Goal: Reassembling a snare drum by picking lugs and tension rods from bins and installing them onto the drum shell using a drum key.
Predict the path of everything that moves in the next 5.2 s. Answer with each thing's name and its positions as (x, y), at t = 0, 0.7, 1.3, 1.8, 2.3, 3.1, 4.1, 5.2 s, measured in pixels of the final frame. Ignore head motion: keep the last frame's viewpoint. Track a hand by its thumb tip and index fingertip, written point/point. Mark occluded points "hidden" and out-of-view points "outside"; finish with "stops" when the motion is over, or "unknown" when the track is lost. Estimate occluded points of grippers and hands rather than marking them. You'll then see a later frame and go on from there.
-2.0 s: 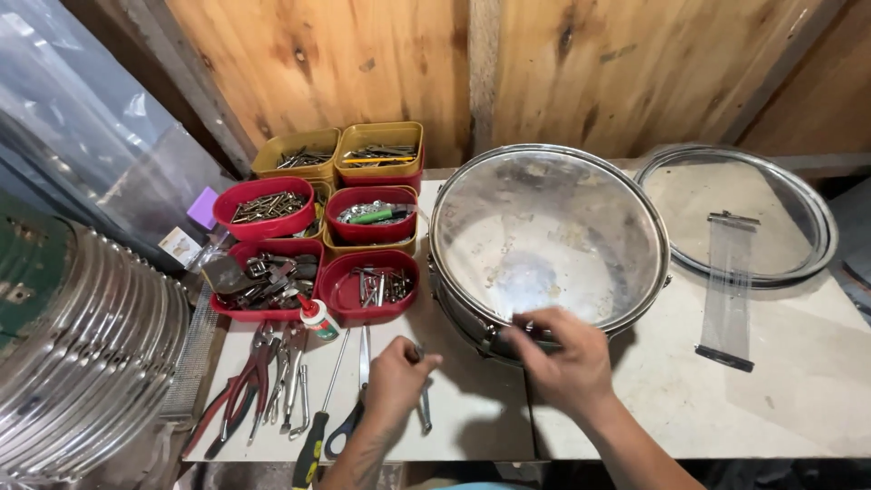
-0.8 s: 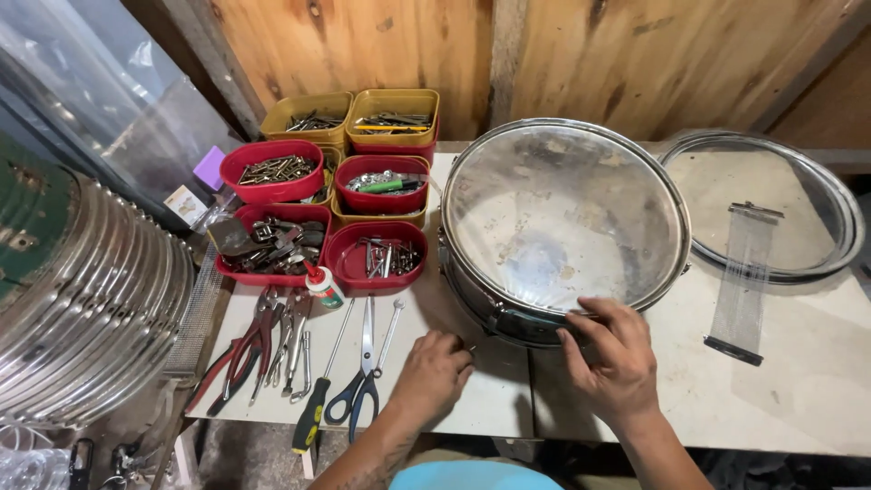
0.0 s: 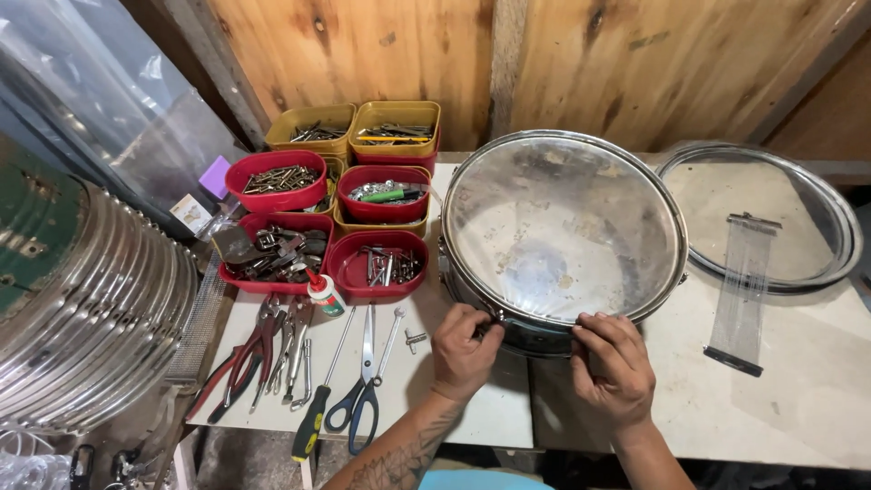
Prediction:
left hand: (500, 323)/(491, 320) (501, 322)/(490, 320) (372, 246)/(375, 249) (395, 246)/(389, 254) (413, 222)/(396, 238) (378, 262)/(382, 258) (406, 236)/(405, 230) (496, 323)/(490, 320)
right hand: (577, 340)/(577, 329) (577, 336)/(575, 329) (578, 336)/(574, 329) (576, 335)/(572, 329) (576, 336)/(572, 329) (575, 336)/(570, 329) (575, 342)/(572, 331) (570, 368)/(573, 358)

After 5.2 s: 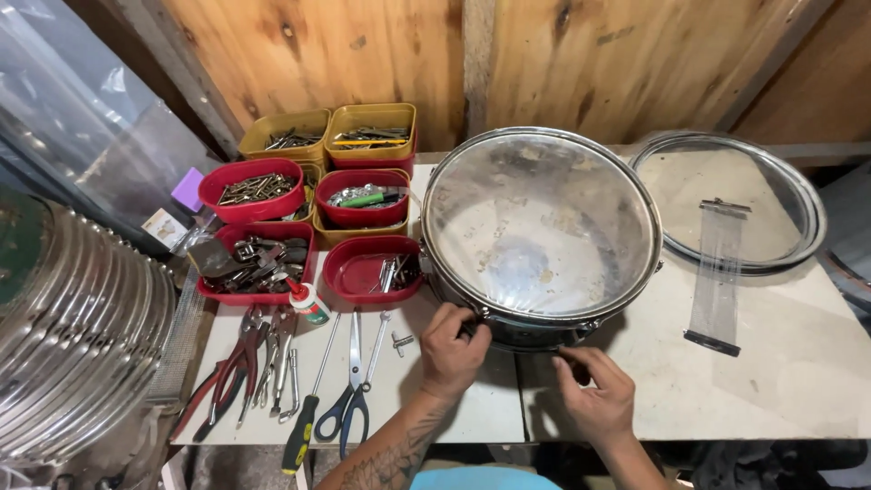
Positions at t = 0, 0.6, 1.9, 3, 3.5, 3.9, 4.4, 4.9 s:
left hand: (482, 323)/(476, 320) (484, 323)/(475, 324) (482, 312)/(469, 323) (454, 380)/(453, 374) (394, 385)/(391, 372) (386, 376)/(384, 368) (371, 325)/(369, 315) (399, 262)/(394, 257)
right hand: (557, 363)/(560, 352) (510, 347)/(516, 336) (481, 310)/(487, 307) (479, 316)/(483, 305) (485, 322)/(481, 306) (482, 314)/(479, 307) (477, 313)/(481, 306) (485, 313)/(478, 303)

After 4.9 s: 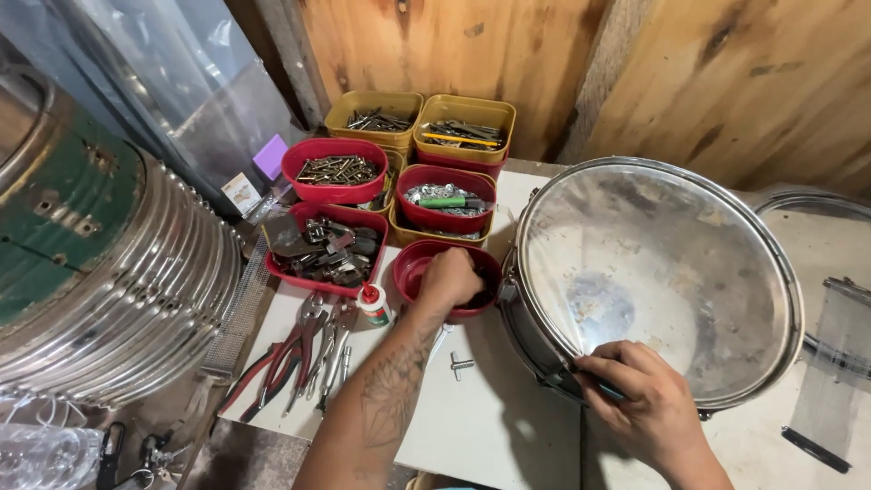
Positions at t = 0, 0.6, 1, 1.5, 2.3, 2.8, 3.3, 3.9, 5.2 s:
left hand: (478, 284)/(471, 276) (472, 260)/(463, 255) (446, 289)/(442, 293) (475, 329)/(457, 312) (434, 337)/(438, 321) (461, 324)/(445, 310) (460, 293)/(459, 295) (471, 301)/(470, 293) (557, 386)/(561, 384)

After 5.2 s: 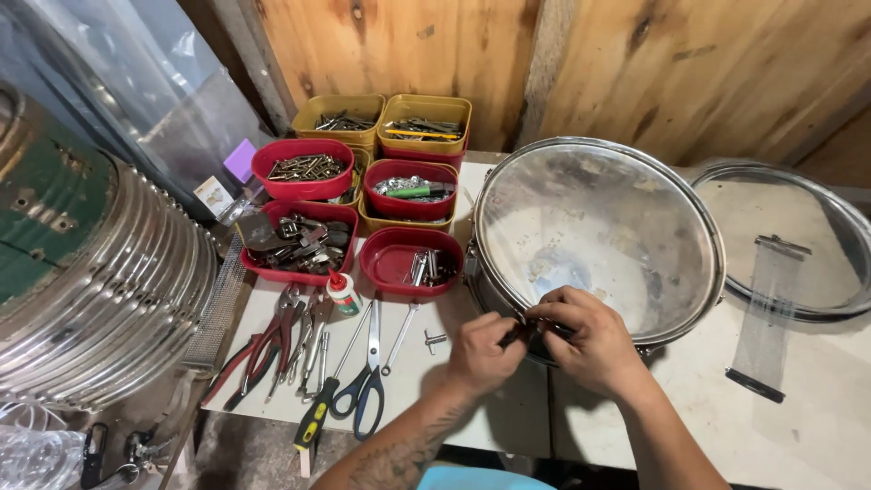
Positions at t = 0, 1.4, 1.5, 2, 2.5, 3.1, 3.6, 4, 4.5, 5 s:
thin metal key tool: (514, 332) (516, 332) (517, 330) (512, 323) (503, 319) (397, 225) (443, 268) (451, 227) (455, 218) (467, 207)
left hand: (518, 339)/(521, 336) (526, 330)/(518, 333) (529, 328)/(520, 333) (524, 329)/(513, 319) (520, 308)/(512, 310) (406, 225)/(400, 235) (458, 262)/(460, 249) (453, 215)/(451, 207) (452, 211)/(454, 206) (470, 206)/(472, 195)
right hand: (542, 325)/(530, 314) (532, 327)/(537, 314) (534, 326)/(529, 316) (534, 324)/(535, 318) (553, 319)/(542, 311) (542, 349)/(544, 322) (644, 386)/(654, 380) (616, 359)/(636, 343) (600, 357)/(618, 338) (601, 356)/(618, 338)

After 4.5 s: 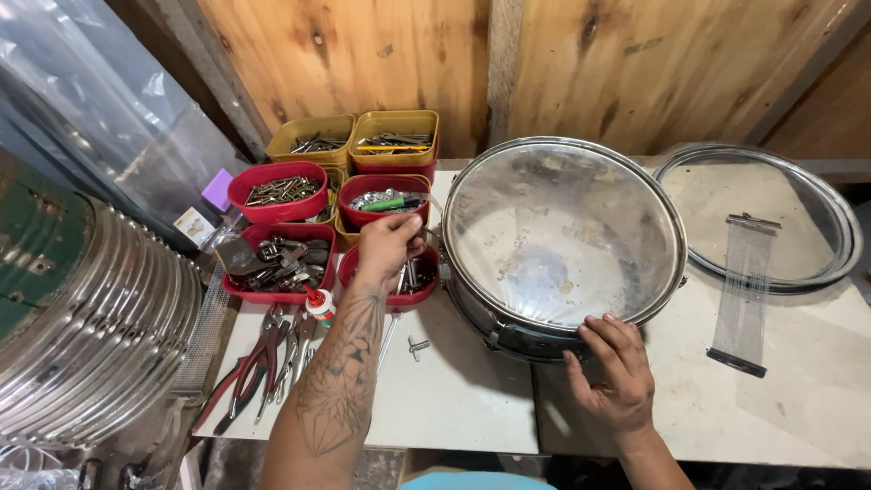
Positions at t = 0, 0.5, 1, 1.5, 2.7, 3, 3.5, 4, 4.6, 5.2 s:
thin metal key tool: (423, 227) (434, 216) (436, 218) (412, 243) (438, 227) (436, 227) (431, 233) (433, 226) stops
left hand: (420, 221)/(422, 216) (436, 214)/(438, 204) (439, 214)/(442, 206) (412, 239)/(410, 235) (436, 230)/(444, 224) (435, 227)/(437, 220) (429, 224)/(424, 211) (432, 222)/(428, 211) (438, 220)/(435, 205) (437, 227)/(440, 213)
right hand: (570, 350)/(584, 329) (571, 348)/(583, 330) (554, 343)/(580, 330) (549, 338)/(580, 331) (569, 343)/(584, 333) stops

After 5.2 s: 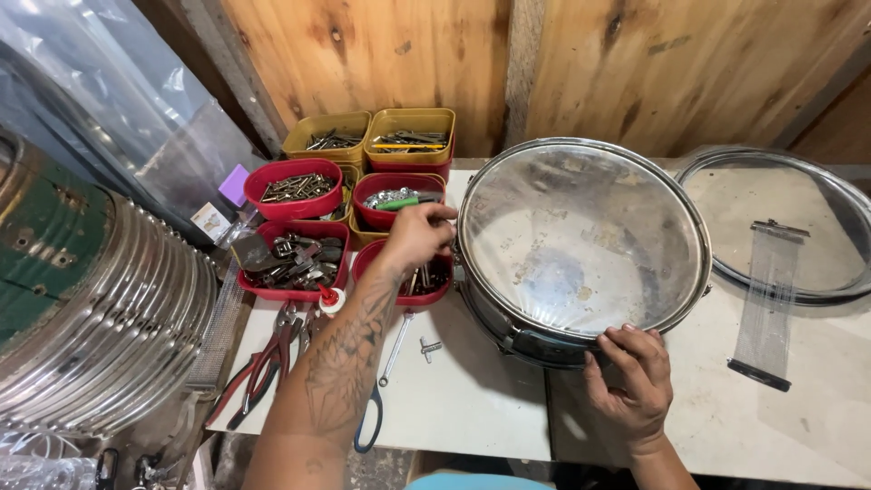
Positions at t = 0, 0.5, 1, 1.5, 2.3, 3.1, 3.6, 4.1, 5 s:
thin metal key tool: (452, 225) (453, 242) (452, 245) (458, 236) (457, 241) (461, 263) hidden hidden hidden
left hand: (453, 229)/(456, 214) (452, 250)/(456, 237) (450, 245)/(455, 240) (426, 242)/(452, 252) (454, 246)/(462, 240) (473, 284)/(467, 252) (505, 252)/(477, 253) (438, 236)/(431, 254) (456, 243)/(430, 278)

